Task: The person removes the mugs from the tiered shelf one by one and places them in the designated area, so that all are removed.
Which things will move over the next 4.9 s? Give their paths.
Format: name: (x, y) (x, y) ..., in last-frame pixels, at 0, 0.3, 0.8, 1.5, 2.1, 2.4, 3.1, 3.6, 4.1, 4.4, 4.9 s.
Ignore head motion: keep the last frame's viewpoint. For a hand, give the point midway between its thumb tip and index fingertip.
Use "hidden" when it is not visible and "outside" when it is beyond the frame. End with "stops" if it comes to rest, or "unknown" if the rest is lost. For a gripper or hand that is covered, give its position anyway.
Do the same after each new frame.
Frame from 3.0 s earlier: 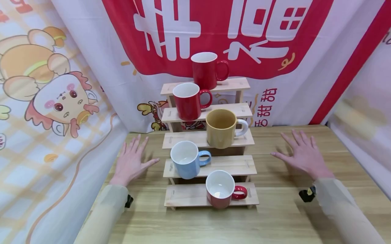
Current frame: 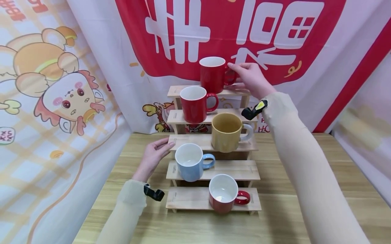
red mug: (213, 75) (213, 75) (221, 75) (268, 73) (289, 88) (283, 108) (271, 134) (269, 137) (269, 140) (270, 141) (272, 145)
right hand: (224, 68) (223, 68) (232, 68) (284, 66) (307, 84) (296, 106) (278, 132) (275, 135) (271, 144) (271, 145) (281, 125)

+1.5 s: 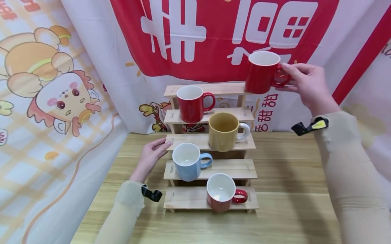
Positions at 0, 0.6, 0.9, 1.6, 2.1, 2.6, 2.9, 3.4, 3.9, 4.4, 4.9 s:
red mug: (262, 72) (282, 87) (277, 106) (266, 133) (264, 135) (264, 138) stops
right hand: (279, 66) (301, 83) (291, 105) (274, 132) (271, 134) (268, 143) (268, 144) (277, 124) (265, 103) (229, 97) (209, 93)

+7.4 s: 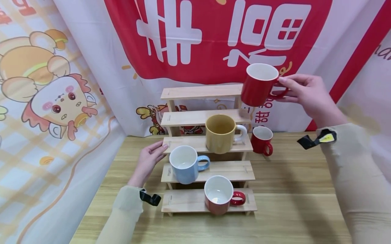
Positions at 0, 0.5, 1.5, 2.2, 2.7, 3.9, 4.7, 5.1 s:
red mug: (259, 85) (288, 93) (287, 130) (286, 138) (286, 140) (290, 140) stops
right hand: (275, 79) (306, 90) (296, 130) (293, 138) (292, 145) (243, 121) (233, 127) (233, 127)

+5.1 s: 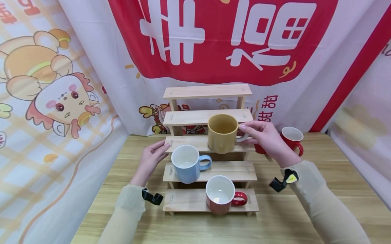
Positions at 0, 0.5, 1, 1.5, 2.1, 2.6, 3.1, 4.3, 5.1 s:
yellow mug with white handle: (222, 134) (225, 133) (238, 132) (258, 131) (283, 132) (313, 129) (333, 119) (318, 139) (319, 141)
right hand: (235, 127) (238, 128) (253, 128) (273, 129) (298, 134) (329, 133) (345, 120) (323, 141) (324, 146)

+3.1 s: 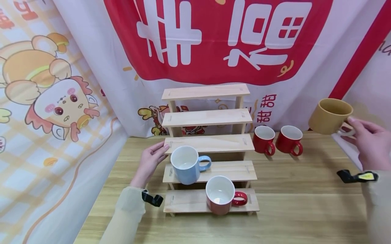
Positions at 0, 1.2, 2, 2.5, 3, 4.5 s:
yellow mug with white handle: (330, 117) (317, 137) (317, 139) (313, 140) stops
right hand: (343, 118) (323, 139) (324, 144) (323, 122) (286, 110) (197, 157)

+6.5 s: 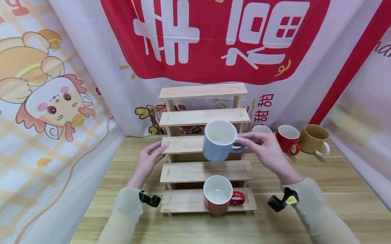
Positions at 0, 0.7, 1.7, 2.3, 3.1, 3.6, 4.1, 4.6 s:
light blue mug: (219, 140) (271, 126) (266, 157) (263, 160) stops
right hand: (234, 139) (287, 130) (277, 158) (270, 165) (271, 155) (241, 180) (232, 192) (232, 194)

